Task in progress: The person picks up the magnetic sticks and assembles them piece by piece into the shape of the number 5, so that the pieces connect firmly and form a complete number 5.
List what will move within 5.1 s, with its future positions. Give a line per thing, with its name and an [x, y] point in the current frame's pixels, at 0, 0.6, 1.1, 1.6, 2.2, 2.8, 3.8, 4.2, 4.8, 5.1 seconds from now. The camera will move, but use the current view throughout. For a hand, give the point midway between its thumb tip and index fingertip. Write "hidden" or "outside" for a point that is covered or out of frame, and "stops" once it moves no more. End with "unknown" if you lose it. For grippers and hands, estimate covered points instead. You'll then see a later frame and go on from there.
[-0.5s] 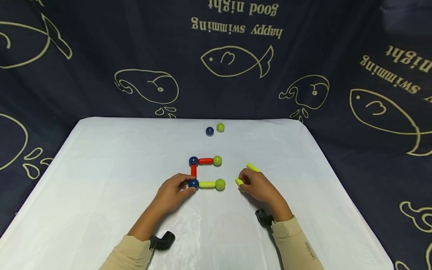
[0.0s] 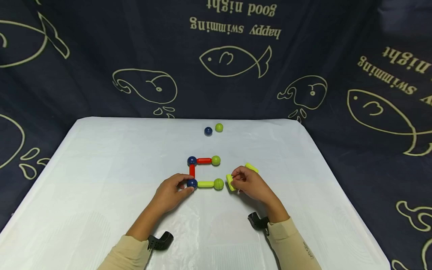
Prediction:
lime green magnetic stick: [231, 182] [226, 189] [221, 195] stops
right hand: [233, 181] [227, 187] [222, 193] [222, 193] [223, 183] [220, 180] [217, 182] [217, 183] [219, 174] [219, 161]

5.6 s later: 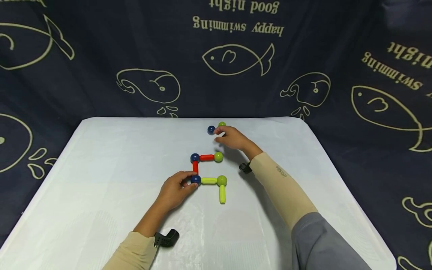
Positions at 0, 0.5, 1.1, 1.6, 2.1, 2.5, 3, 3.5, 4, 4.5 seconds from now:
dark blue magnetic ball: [211, 130] [211, 130] [213, 133] [217, 138] [229, 151] [237, 167] [230, 188] [228, 194] [227, 205] [228, 207]
left hand: [197, 181] [197, 181] [197, 181] [197, 181] [198, 179] [214, 181] [217, 181] [217, 181] [217, 180] [220, 178]
right hand: [216, 136] [211, 128] [212, 132] [216, 137] [226, 151] [235, 169] [231, 190] [228, 196] [228, 206] [228, 208]

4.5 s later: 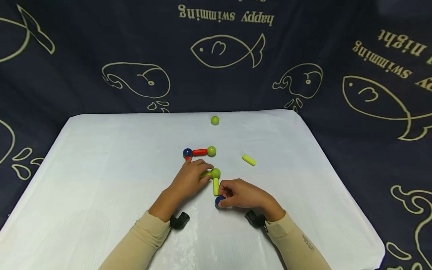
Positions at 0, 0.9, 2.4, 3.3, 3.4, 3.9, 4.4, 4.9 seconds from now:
lime green magnetic stick: [249, 160] [249, 160] [249, 160] [249, 160] [248, 160] [248, 160] [246, 163] [232, 166]
left hand: [212, 173] [216, 173] [215, 173] [189, 176] stops
right hand: [221, 202] [221, 202] [222, 195] [249, 157] [249, 157] [248, 162] [247, 164] [233, 168]

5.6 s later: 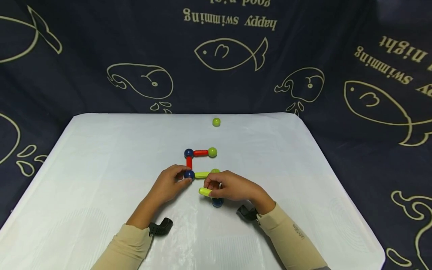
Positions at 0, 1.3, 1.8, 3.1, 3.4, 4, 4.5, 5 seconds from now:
right hand: [208, 194] [205, 200] [205, 200] [216, 142] [216, 128] [216, 120] [215, 124] [213, 127]

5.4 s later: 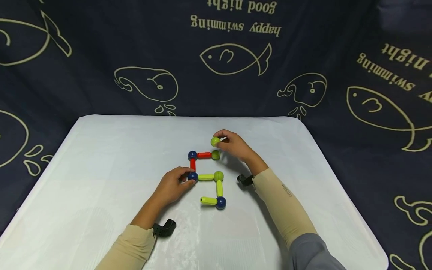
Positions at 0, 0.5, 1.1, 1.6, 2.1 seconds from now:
lime green magnetic ball: [215, 142] [209, 167] [198, 194] [196, 200] [193, 203]
right hand: [214, 141] [209, 167] [198, 196] [195, 202] [191, 205]

